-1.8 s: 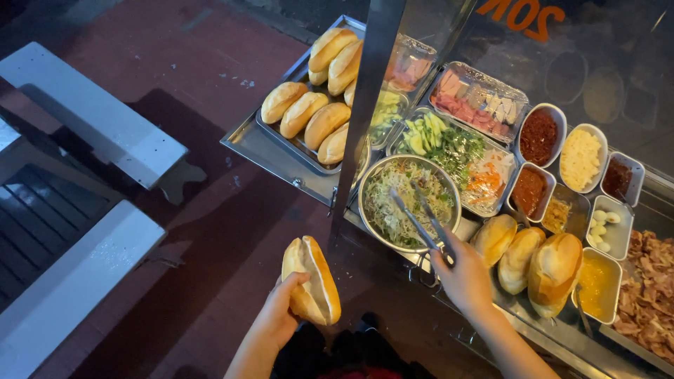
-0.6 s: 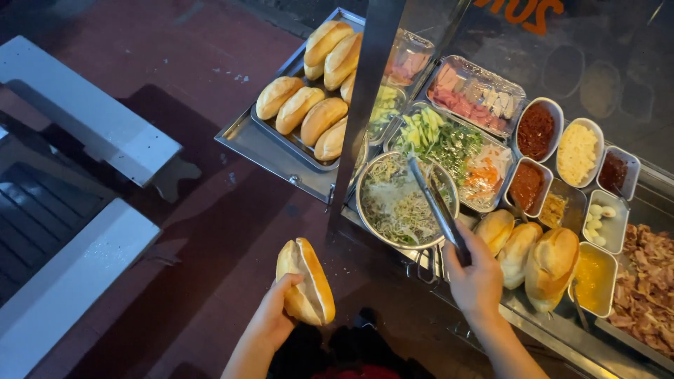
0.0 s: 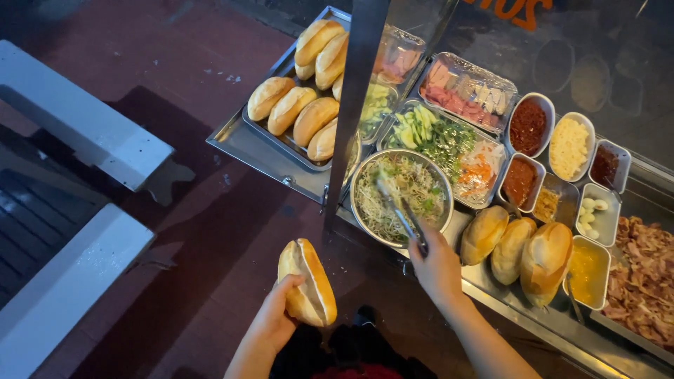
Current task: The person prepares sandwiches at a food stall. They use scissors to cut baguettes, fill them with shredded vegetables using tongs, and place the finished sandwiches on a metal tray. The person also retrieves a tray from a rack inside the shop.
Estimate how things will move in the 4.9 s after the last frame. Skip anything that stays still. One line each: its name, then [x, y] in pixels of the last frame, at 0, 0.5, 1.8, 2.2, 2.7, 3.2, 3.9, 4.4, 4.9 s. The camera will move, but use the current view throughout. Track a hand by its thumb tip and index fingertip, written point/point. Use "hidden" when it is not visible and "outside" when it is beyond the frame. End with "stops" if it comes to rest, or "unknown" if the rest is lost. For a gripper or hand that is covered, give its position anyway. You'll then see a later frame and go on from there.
split baguette: [307, 282] [308, 281] [384, 209] [393, 197] [391, 193] [389, 189] [393, 201] [389, 203] [377, 201]
metal tongs: [404, 216] [425, 216] [444, 223] [431, 215] [431, 221] [433, 224] [433, 217] [428, 218] [424, 233]
left hand: [302, 278]/[302, 273] [302, 279]/[302, 275] [393, 204]/[371, 192] [407, 206]/[372, 178] [402, 194]/[372, 177] [393, 192]/[368, 173] [399, 209]/[375, 184] [404, 209]/[369, 181] [375, 212]/[363, 183]
right hand: [412, 241]/[419, 218] [430, 245]/[440, 225] [453, 246]/[448, 229] [442, 242]/[443, 228] [435, 249]/[445, 225] [454, 265]/[450, 241] [448, 255]/[447, 226] [439, 254]/[444, 228] [446, 278]/[450, 250]

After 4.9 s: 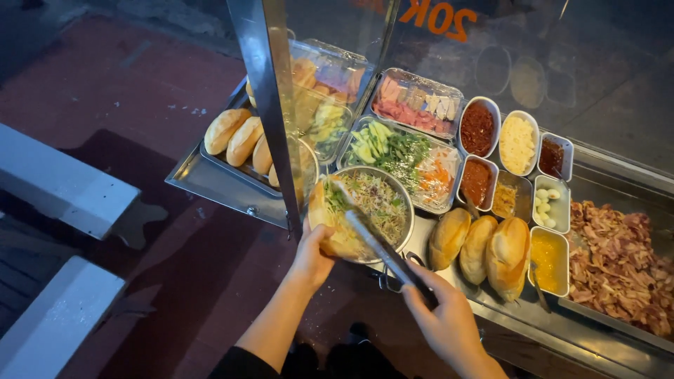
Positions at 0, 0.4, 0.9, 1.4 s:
split baguette: [336, 220] [345, 218] [338, 230] [355, 247]
metal tongs: [381, 246] [402, 240] [388, 222] [383, 223]
left hand: [334, 232]/[322, 204] [325, 238]/[328, 209] [303, 219]/[334, 214] [349, 246]/[333, 223]
right hand: [407, 288]/[409, 260] [422, 279]/[421, 257] [397, 251]/[406, 230] [373, 280]/[382, 256]

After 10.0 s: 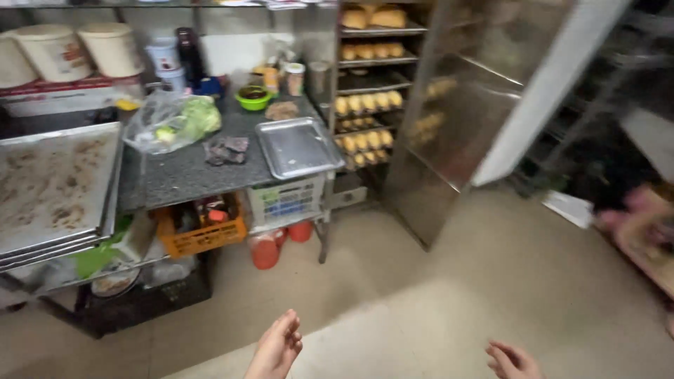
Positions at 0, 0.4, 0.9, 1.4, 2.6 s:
empty rectangular metal tray: [299, 147] [299, 147] [299, 145] [302, 140] [324, 303]
left hand: [292, 313]/[291, 315] [267, 236]/[263, 245] [274, 184]/[269, 184] [280, 167]/[276, 170] outside
right hand: [495, 347]/[489, 344] [369, 235]/[369, 232] [348, 176]/[353, 175] [344, 180]/[348, 182] [153, 235]/[152, 248]

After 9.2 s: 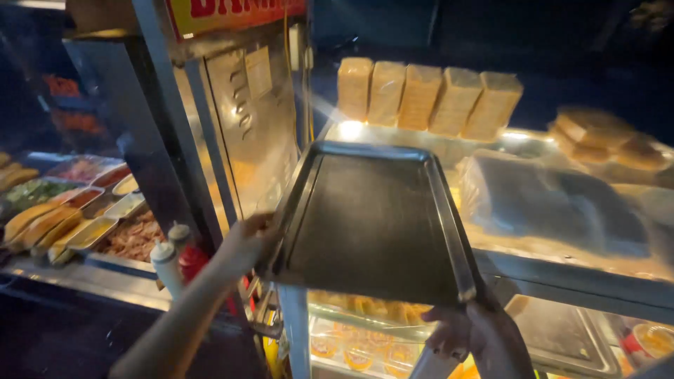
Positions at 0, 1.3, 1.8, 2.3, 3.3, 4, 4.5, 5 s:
empty rectangular metal tray: [371, 223] [360, 175] hidden hidden hidden hidden hidden [180, 136]
bunch of filled baguette sandwiches: [44, 228] [44, 228] [44, 228] [44, 228] [56, 223] [36, 217] [41, 252] [54, 343]
left hand: [283, 223]/[288, 222] [304, 186]/[301, 181] [158, 296]/[170, 293] outside [42, 239]/[36, 224] [27, 247]/[38, 232] unknown

